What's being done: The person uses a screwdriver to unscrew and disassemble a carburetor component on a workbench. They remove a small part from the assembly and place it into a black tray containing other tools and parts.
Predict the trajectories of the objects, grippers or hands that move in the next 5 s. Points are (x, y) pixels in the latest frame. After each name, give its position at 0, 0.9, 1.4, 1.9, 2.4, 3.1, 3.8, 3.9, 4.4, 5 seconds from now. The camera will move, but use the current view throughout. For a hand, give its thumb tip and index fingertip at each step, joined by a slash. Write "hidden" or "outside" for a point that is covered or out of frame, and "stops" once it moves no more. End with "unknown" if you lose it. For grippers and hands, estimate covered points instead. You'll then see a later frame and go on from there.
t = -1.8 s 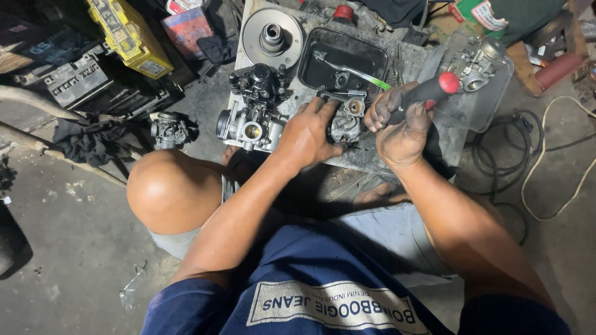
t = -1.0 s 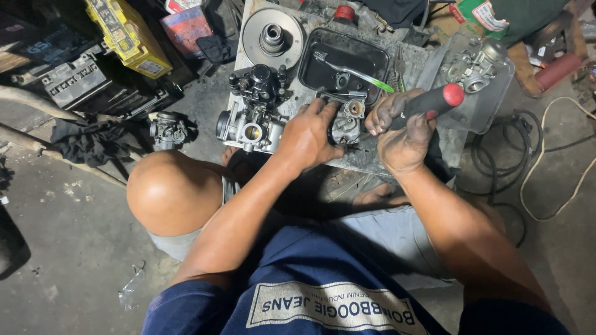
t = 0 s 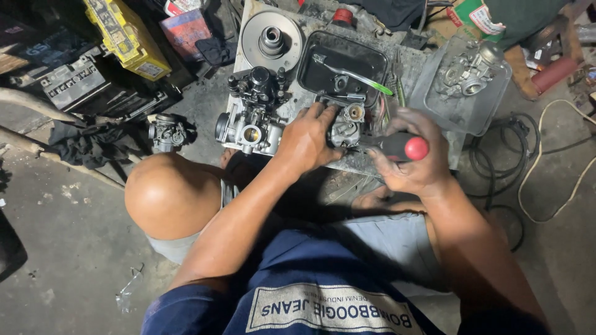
black and red screwdriver: (394, 145) (404, 135) (406, 142) (409, 140) (405, 130) (409, 132) (421, 123) (442, 115) (392, 89) (382, 87)
right hand: (370, 148)/(400, 112) (391, 136)/(408, 115) (398, 149)/(409, 123) (393, 155)/(410, 115) (412, 144)/(416, 103) (405, 146)/(424, 101) (397, 138)/(404, 116) (414, 134)/(433, 104) (370, 105)/(379, 83) (364, 106)/(368, 94)

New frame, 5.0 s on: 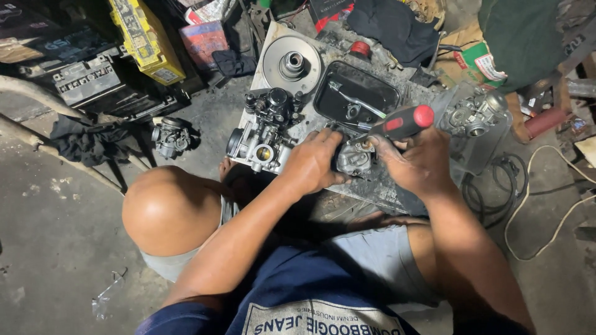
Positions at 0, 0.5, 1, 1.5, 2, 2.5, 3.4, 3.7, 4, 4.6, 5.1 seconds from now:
black and red screwdriver: (397, 126) (393, 129) (395, 128) (382, 127) (388, 121) (391, 124) (395, 127) (392, 135) stops
right hand: (377, 141)/(382, 131) (374, 144)/(380, 132) (377, 146)/(403, 97) (365, 148)/(399, 105) (380, 125)/(401, 100) (383, 129)/(400, 97) (386, 133)/(403, 97) (384, 139)/(398, 105) (389, 138)/(403, 108) (396, 141)/(386, 133) (416, 122)/(396, 118)

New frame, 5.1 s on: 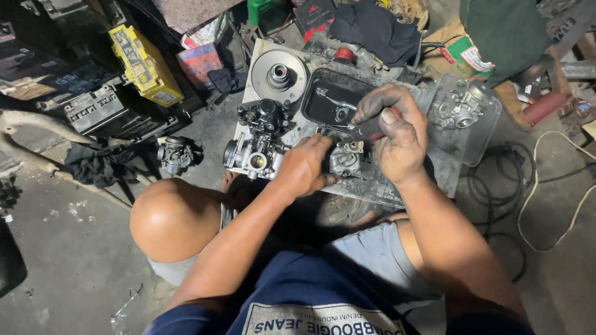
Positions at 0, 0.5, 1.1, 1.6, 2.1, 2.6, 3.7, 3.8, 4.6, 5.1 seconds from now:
black and red screwdriver: (371, 127) (370, 138) (376, 141) (373, 133) (381, 133) (372, 132) stops
right hand: (386, 113)/(370, 112) (375, 136)/(359, 143) (404, 127)/(372, 151) (353, 140)/(362, 104) (362, 144)/(382, 96) (362, 145)/(376, 101) (360, 141)/(372, 107) (361, 137)/(372, 107) (365, 139)/(372, 103) (362, 138)/(375, 101)

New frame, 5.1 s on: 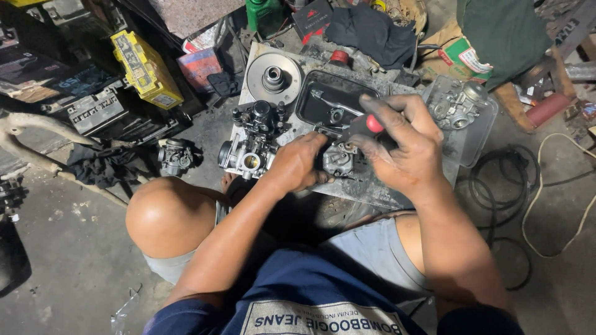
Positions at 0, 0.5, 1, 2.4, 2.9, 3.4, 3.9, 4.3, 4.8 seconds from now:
right hand: (352, 135)/(363, 98) (353, 138)/(363, 105) (351, 136)/(364, 98) (350, 148)/(353, 101) (356, 142)/(363, 95) (357, 141)/(362, 101) (361, 140)/(370, 93) (357, 132)/(368, 90) (351, 134)/(380, 84)

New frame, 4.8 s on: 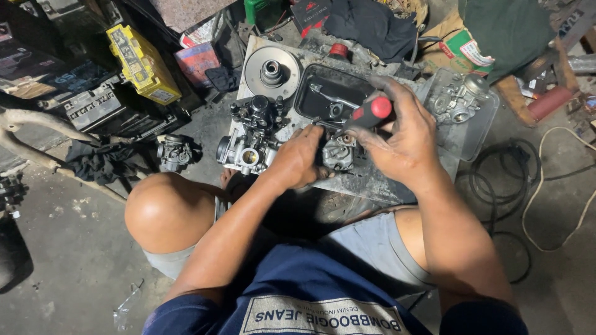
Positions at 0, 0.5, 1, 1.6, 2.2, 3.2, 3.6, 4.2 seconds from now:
black and red screwdriver: (364, 116) (359, 117) (354, 122) (362, 121) (360, 127) (358, 119) (355, 127) (358, 118)
right hand: (350, 129)/(379, 77) (345, 135)/(365, 91) (346, 135)/(354, 93) (350, 130)/(372, 81) (337, 143)/(353, 97) (347, 138)/(356, 110) (348, 142)/(343, 120) (344, 137)/(346, 105)

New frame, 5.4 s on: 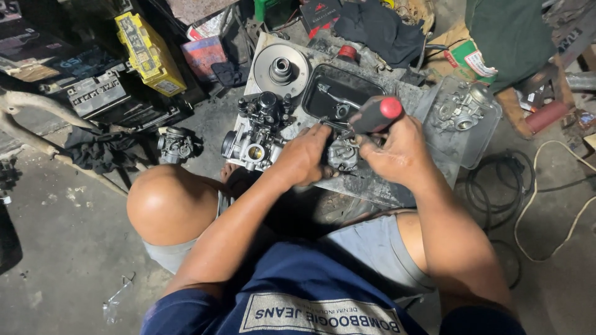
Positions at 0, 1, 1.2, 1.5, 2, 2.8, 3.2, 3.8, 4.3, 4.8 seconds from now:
black and red screwdriver: (372, 117) (407, 141) (406, 143) (406, 144) (405, 145) (392, 155) (399, 152) (401, 155) (398, 150) (402, 146)
right hand: (364, 139)/(363, 111) (391, 159)/(397, 140) (388, 159)/(395, 139) (389, 159)/(394, 139) (387, 161)/(394, 141) (378, 171)/(390, 122) (375, 169)/(385, 141) (372, 170)/(381, 146) (382, 165)/(386, 133) (383, 157)/(394, 124)

